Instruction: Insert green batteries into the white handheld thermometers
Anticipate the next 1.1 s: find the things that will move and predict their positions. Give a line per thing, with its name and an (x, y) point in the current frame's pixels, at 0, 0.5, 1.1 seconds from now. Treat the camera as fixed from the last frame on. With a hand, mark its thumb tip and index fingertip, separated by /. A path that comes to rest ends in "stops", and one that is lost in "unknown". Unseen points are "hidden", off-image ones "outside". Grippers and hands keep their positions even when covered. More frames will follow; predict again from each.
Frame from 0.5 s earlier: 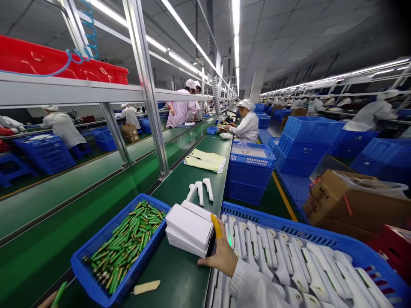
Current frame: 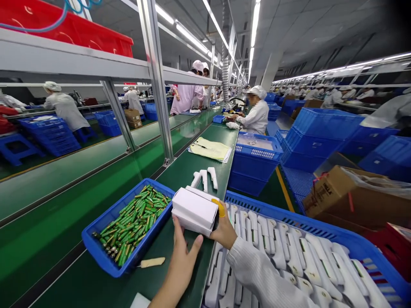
stack of white boxes: (195, 210) (196, 187) (171, 174)
left hand: (198, 232)/(173, 218) (199, 207)/(186, 194) (149, 231)/(153, 220)
right hand: (202, 230)/(212, 201) (201, 204)/(212, 181) (177, 191)/(185, 169)

